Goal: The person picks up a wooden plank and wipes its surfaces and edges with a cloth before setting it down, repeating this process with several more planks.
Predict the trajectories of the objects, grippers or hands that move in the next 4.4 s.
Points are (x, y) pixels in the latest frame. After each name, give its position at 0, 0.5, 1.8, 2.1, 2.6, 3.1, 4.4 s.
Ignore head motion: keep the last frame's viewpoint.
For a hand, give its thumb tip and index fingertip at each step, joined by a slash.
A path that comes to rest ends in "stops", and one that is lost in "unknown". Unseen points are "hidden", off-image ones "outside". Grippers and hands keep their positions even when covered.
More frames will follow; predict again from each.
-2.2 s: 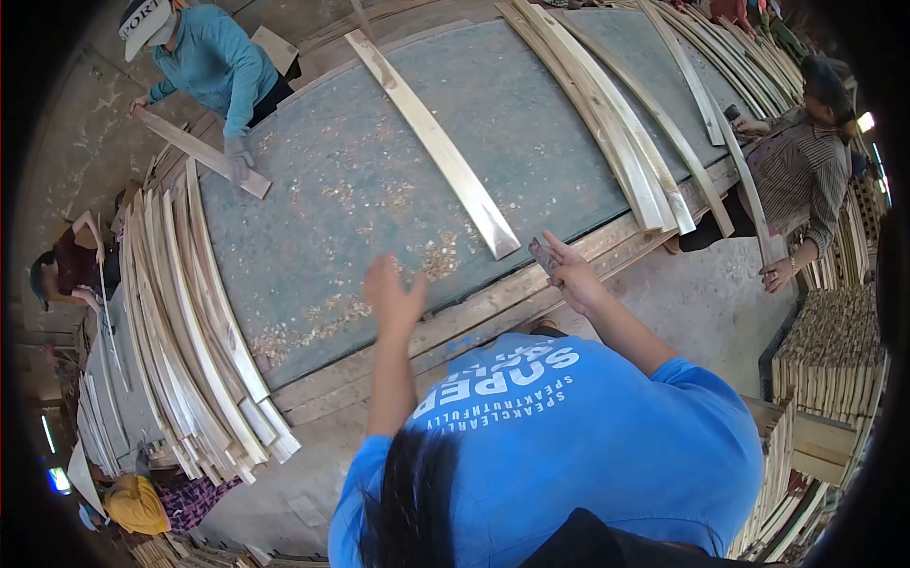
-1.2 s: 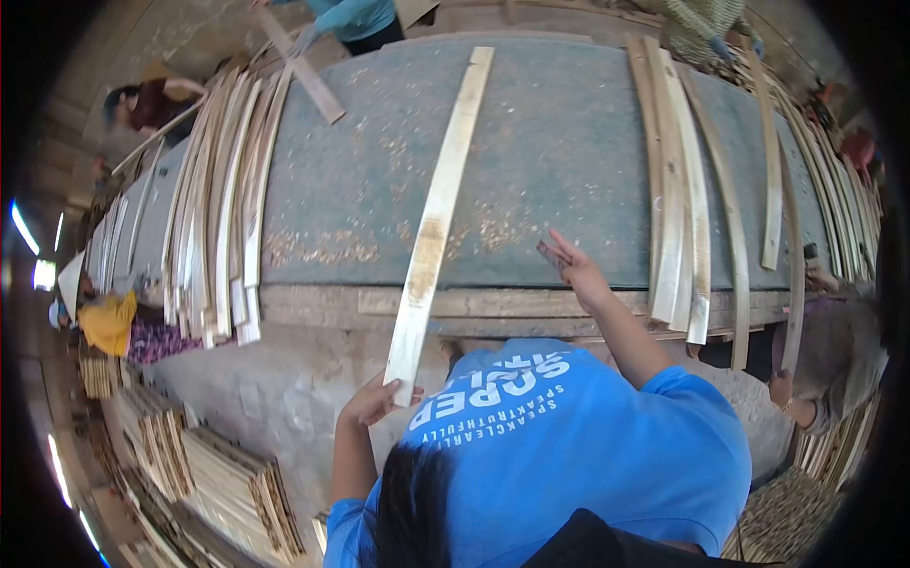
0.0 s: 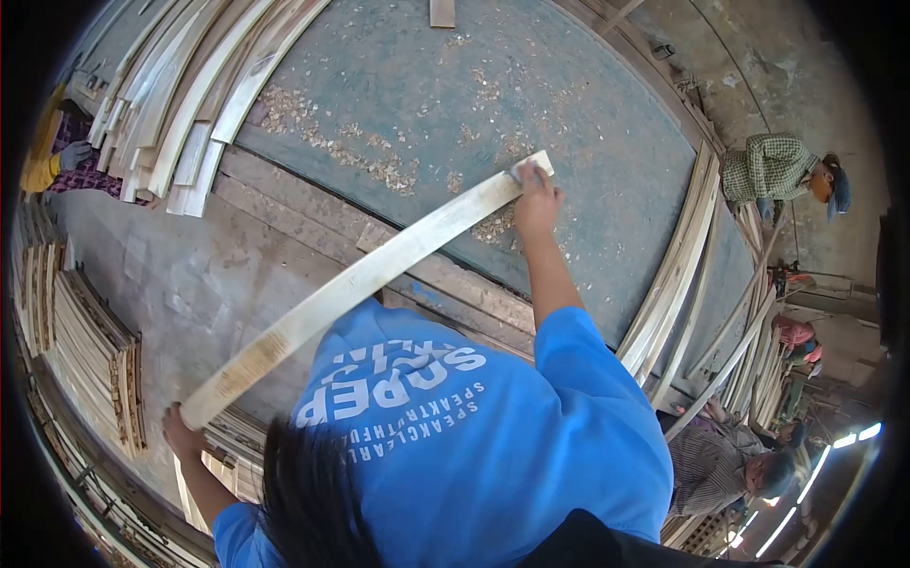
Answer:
pale wooden plank with brown stain: (361, 278) (329, 239) (350, 200) (346, 198) (348, 198) (334, 198) (372, 272)
small gray sanding cloth: (518, 175) (523, 160) (537, 150) (553, 146) (525, 147) (562, 169) (565, 208)
left hand: (202, 431)/(184, 406) (129, 344)/(111, 331) (113, 334)/(102, 312) (111, 330)/(100, 305) (106, 328)/(94, 308) (79, 312)/(65, 313) (157, 468)/(135, 454)
right hand: (523, 193)/(518, 162) (525, 194)/(523, 153) (533, 184)/(539, 142) (545, 181)/(552, 138) (524, 168)/(528, 135) (561, 190)/(568, 156) (564, 227)/(577, 205)

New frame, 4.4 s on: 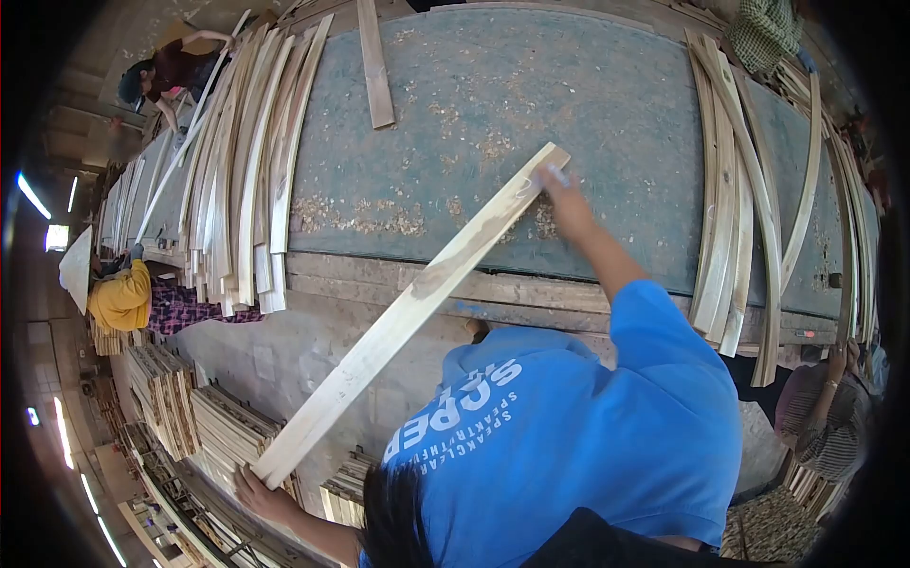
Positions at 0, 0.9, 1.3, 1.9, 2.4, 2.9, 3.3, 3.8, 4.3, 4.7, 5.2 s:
pale wooden plank with brown stain: (414, 305) (441, 348) (395, 309) (253, 214) (251, 182) stops
wooden plank with dark knot: (707, 177) (707, 177) (707, 177) (707, 177) (707, 177) (707, 177) (725, 180) (719, 201) (635, 195) (502, 217) (384, 247)
small gray sanding cloth: (547, 177) (550, 212) (478, 167) (236, 178) (491, 263) (667, 322) (706, 293) (674, 309) (707, 360) (624, 276) (408, 224)
left hand: (260, 479)/(243, 468) (332, 506)/(317, 498) (310, 481)/(295, 475) (262, 362)/(252, 358) (253, 232)/(228, 215) (389, 291)/(382, 259) (465, 333)/(457, 299) (606, 296)/(607, 303) (577, 295)/(560, 282) (431, 363)/(417, 339) (352, 363)/(336, 345)
right hand: (553, 195)/(561, 168) (552, 217)/(559, 191) (486, 178)/(475, 152) (247, 194)/(236, 153) (486, 292)/(508, 241) (655, 339)/(679, 316) (697, 307)/(720, 278) (654, 326)/(694, 293) (695, 381)/(735, 343) (624, 310)/(633, 252) (438, 251)/(397, 238)

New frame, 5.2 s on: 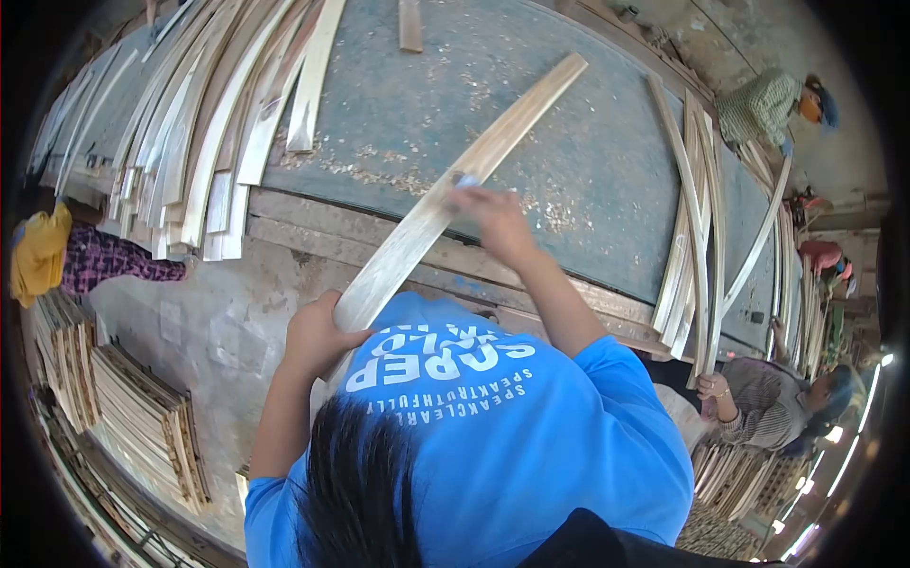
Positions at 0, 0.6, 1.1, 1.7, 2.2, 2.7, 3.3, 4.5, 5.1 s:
wooden plank with dark knot: (441, 202) (363, 188) (355, 192) (353, 192) (358, 187) (382, 173) (391, 175) (385, 178) (382, 184)
small gray sanding cloth: (464, 183) (429, 159) (419, 162) (418, 157) (403, 164) (454, 131) (459, 133) (412, 170) (434, 156)
left hand: (370, 334)/(341, 310) (312, 297)/(296, 268) (307, 295)/(294, 265) (302, 297)/(288, 266) (302, 301)/(287, 264) (307, 307)/(295, 256) (306, 295)/(295, 248) (314, 310)/(299, 279) (321, 319)/(300, 280)
right hand: (488, 221)/(449, 195) (457, 177)/(422, 153) (450, 175)/(415, 153) (440, 175)/(411, 157) (421, 163)/(406, 157) (458, 139)/(447, 127) (464, 155)/(452, 126) (424, 203)/(401, 183) (450, 191)/(418, 167)

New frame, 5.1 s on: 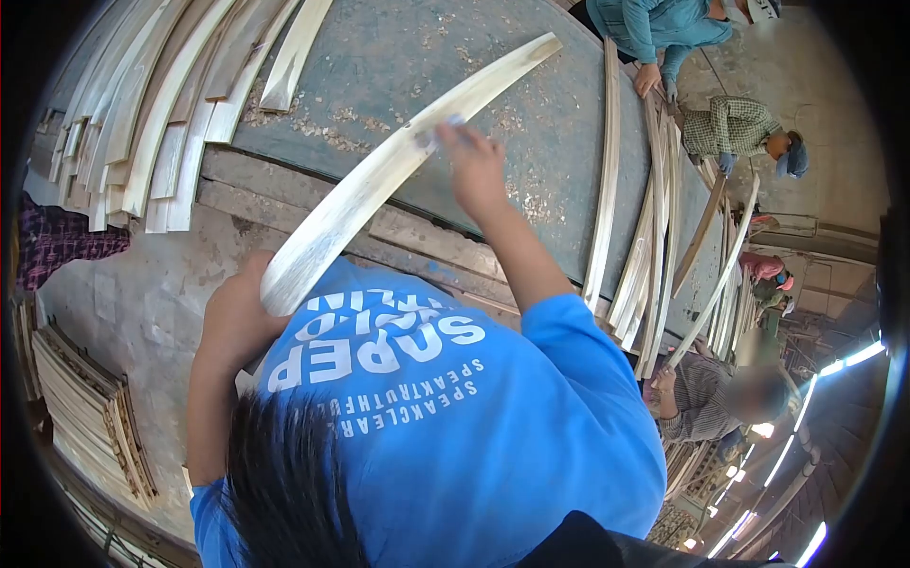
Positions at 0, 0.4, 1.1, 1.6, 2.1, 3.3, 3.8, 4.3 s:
wooden plank with dark knot: (391, 159) (384, 164) (380, 163) (390, 154) (391, 151) (412, 149) (423, 143) (422, 144)
small gray sanding cloth: (438, 133) (412, 154) (405, 157) (475, 133) (439, 111) (423, 127) (472, 124) (427, 152)
left hand: (303, 316)/(274, 266) (302, 319)/(272, 267) (296, 322)/(268, 269) (284, 322)/(259, 271) (271, 313)/(254, 266) (296, 311)/(266, 264) (305, 310)/(274, 262) (309, 314)/(296, 277)
right hand: (449, 173)/(420, 143) (434, 186)/(404, 157) (435, 185)/(409, 158) (466, 170)/(456, 133) (425, 154)/(410, 118) (420, 159)/(405, 127) (438, 153)/(430, 121) (436, 168)/(425, 148)

